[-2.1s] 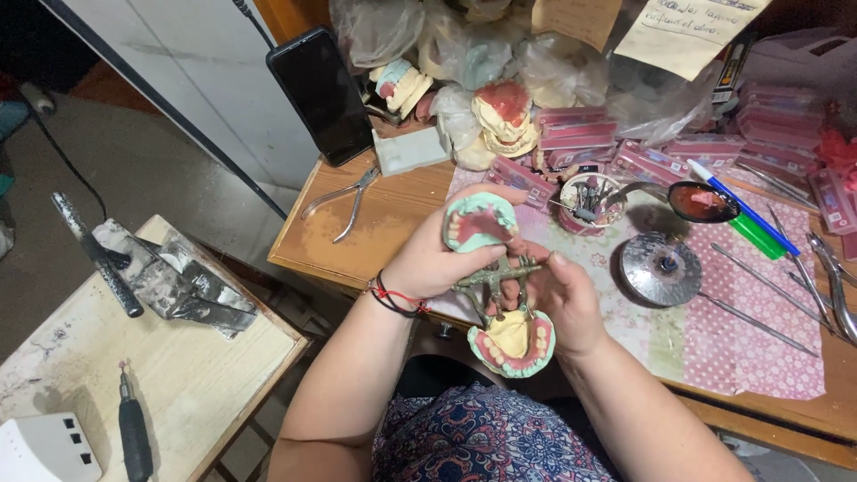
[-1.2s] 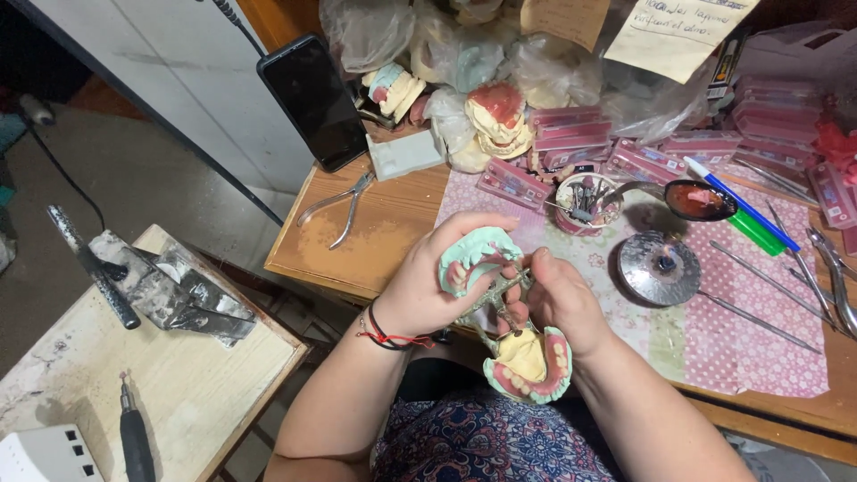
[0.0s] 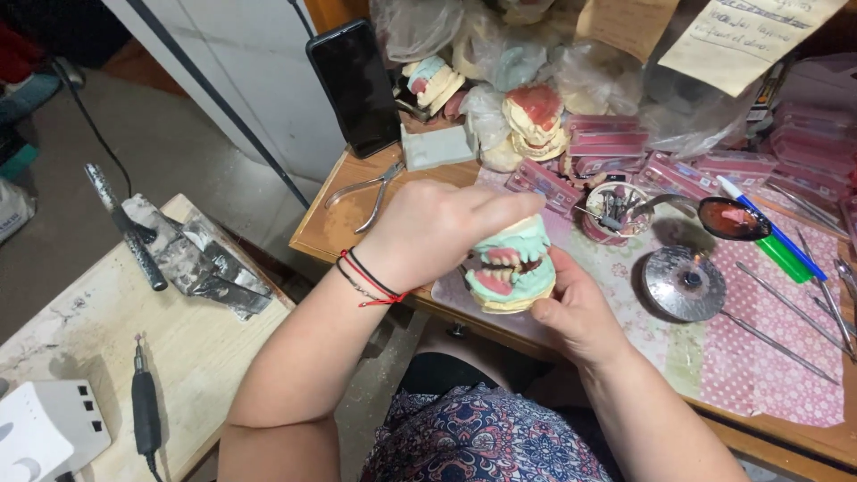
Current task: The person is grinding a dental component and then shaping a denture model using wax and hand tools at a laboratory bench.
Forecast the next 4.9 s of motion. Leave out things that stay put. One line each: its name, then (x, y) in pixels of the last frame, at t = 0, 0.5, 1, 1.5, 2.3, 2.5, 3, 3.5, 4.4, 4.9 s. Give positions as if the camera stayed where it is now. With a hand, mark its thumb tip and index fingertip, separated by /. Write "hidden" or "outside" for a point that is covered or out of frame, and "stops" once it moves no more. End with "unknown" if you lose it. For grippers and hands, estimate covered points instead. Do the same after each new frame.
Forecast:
dental articulator with denture casts: (509, 264) (510, 267) (513, 266) (519, 269) (508, 240) (510, 241) (510, 240) (509, 240) (504, 238) (528, 275)
left hand: (499, 221)/(539, 201) (513, 224)/(541, 212) (511, 219)/(538, 210) (508, 227)/(535, 216) (494, 213)/(506, 166) (491, 214)/(500, 170) (495, 209)/(502, 169) (491, 213)/(497, 170) (486, 210)/(489, 162) (531, 248)/(544, 200)
right hand: (529, 308)/(521, 246) (529, 291)/(516, 248) (537, 291)/(514, 251) (523, 299)/(522, 243) (532, 297)/(546, 284) (536, 296)/(543, 286) (538, 295)/(544, 287) (539, 296)/(543, 285) (530, 304)/(541, 270) (529, 357)/(585, 242)

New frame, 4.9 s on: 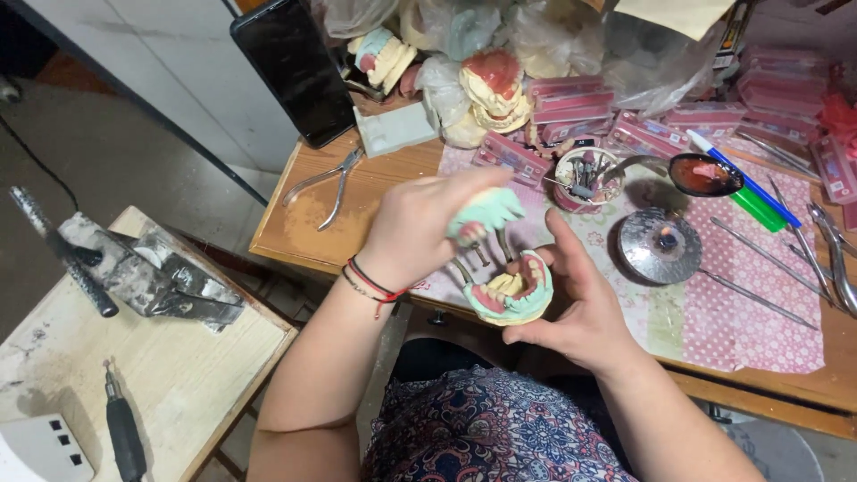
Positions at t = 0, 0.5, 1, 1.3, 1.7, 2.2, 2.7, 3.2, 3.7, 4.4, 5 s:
dental articulator with denture casts: (498, 257) (519, 276) (546, 268) (554, 268) (568, 269) (565, 260) (561, 254) stops
metal wax carving tool: (758, 300) (758, 300) (758, 300) (758, 300) (758, 300) (745, 301) (791, 309) (749, 270) (804, 239) (703, 283) (672, 289)
left hand: (496, 230)/(505, 177) (531, 230)/(558, 218) (496, 251)/(550, 219) (535, 342)/(527, 224) (564, 344)/(516, 290) (564, 321)/(528, 288) (566, 321)/(521, 273) (559, 317)/(522, 270) (563, 317)/(512, 283) (565, 319)/(507, 292) (564, 319)/(509, 290)
right hand: (508, 340)/(555, 215) (518, 333)/(558, 229) (555, 323)/(565, 227) (593, 314)/(560, 242) (616, 291)/(598, 229) (783, 333)/(781, 331) (753, 303)/(772, 284) (767, 266)/(732, 256) (814, 228)/(779, 224) (731, 285)/(705, 278) (691, 299)/(674, 286)

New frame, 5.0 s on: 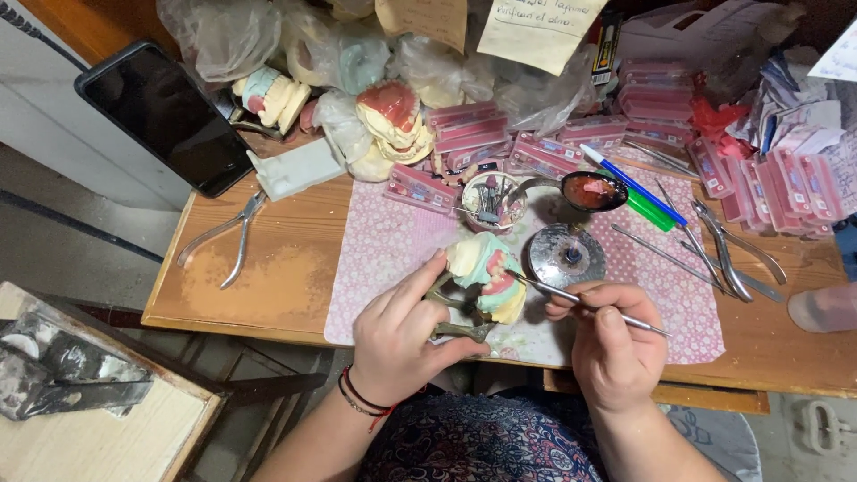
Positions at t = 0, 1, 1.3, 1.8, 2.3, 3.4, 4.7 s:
metal wax carving tool: (587, 304) (667, 287) (650, 275) (655, 279) (653, 284) (581, 333) (658, 260)
right hand: (605, 312)/(589, 300) (670, 279)/(647, 272) (660, 266)/(635, 266) (664, 269)/(639, 269) (664, 278)/(644, 275) (582, 346)/(560, 322) (685, 258)/(654, 253)

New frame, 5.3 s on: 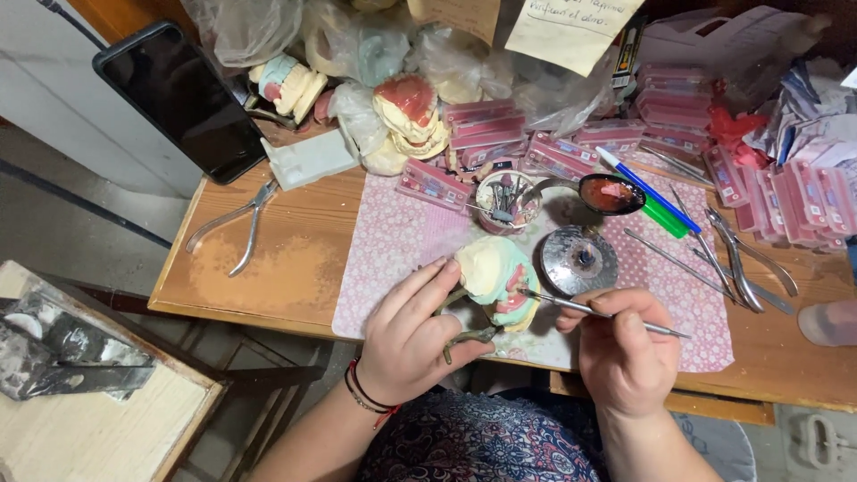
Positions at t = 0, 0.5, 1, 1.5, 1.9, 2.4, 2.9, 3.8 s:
metal wax carving tool: (605, 315) (605, 341) (590, 338) (601, 334) (604, 314) (589, 302) (593, 300) (686, 260)
right hand: (623, 316)/(597, 308) (613, 345)/(588, 333) (602, 342)/(577, 333) (616, 337)/(590, 328) (626, 312)/(603, 311) (614, 295)/(592, 298) (619, 294)/(595, 296) (716, 253)/(681, 251)

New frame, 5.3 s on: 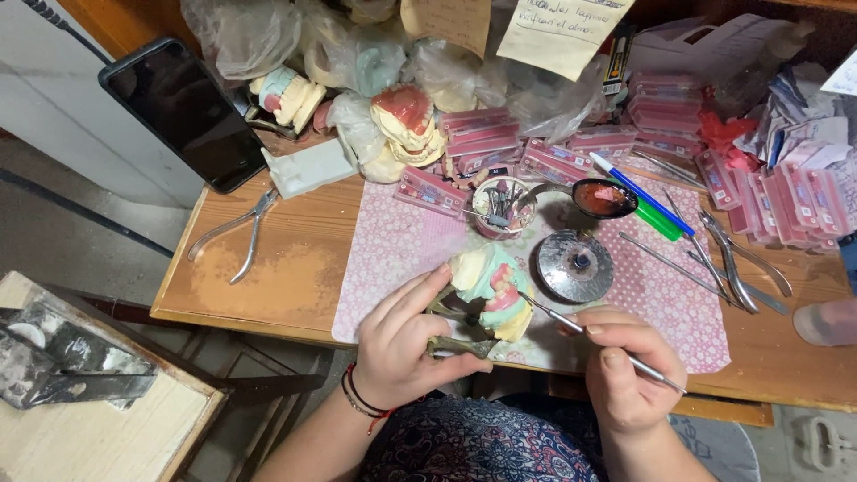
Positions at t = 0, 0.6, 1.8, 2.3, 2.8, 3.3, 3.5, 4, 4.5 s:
metal wax carving tool: (603, 343) (594, 357) (607, 333) (610, 326) (660, 275) (661, 276) (650, 288) (587, 302) (599, 308)
right hand: (608, 353)/(593, 336) (599, 368)/(582, 350) (617, 339)/(600, 329) (623, 333)/(605, 322) (682, 265)/(650, 266) (683, 267)/(653, 267) (682, 280)/(648, 282) (613, 291)/(589, 295) (626, 301)/(604, 303)

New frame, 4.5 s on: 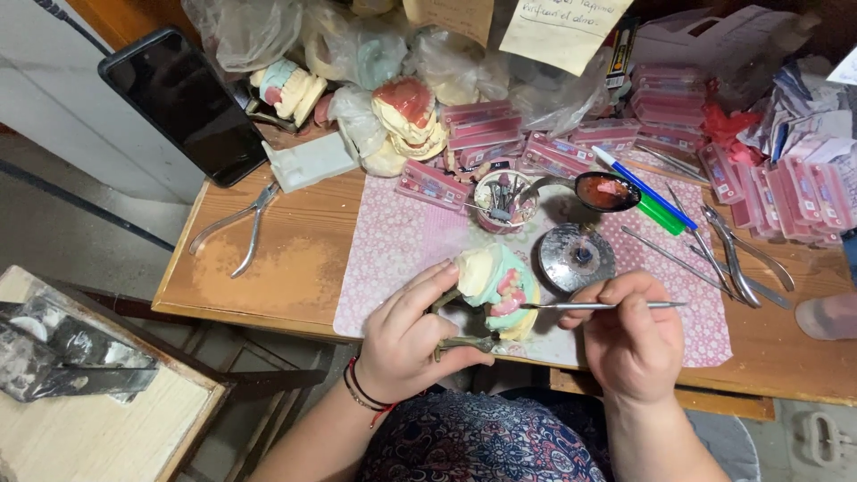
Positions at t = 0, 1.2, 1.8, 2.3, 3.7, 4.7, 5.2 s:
dental articulator with denture casts: (489, 296) (489, 299) (494, 312) (508, 322) (471, 271) (468, 252) (465, 246)
metal wax carving tool: (603, 305) (707, 249) (604, 307) (591, 323) (554, 318) (559, 305) (696, 301)
left hand: (492, 364)/(447, 335) (493, 364)/(454, 335) (495, 377)/(455, 347) (488, 411)/(470, 320) (499, 237)/(494, 214) (493, 216)/(489, 192) (488, 214)/(483, 189)
right hand: (630, 298)/(607, 300) (722, 240)/(698, 236) (554, 352)/(583, 308) (521, 383)/(584, 328) (481, 366)/(531, 324) (493, 358)/(529, 309) (685, 297)/(677, 278)

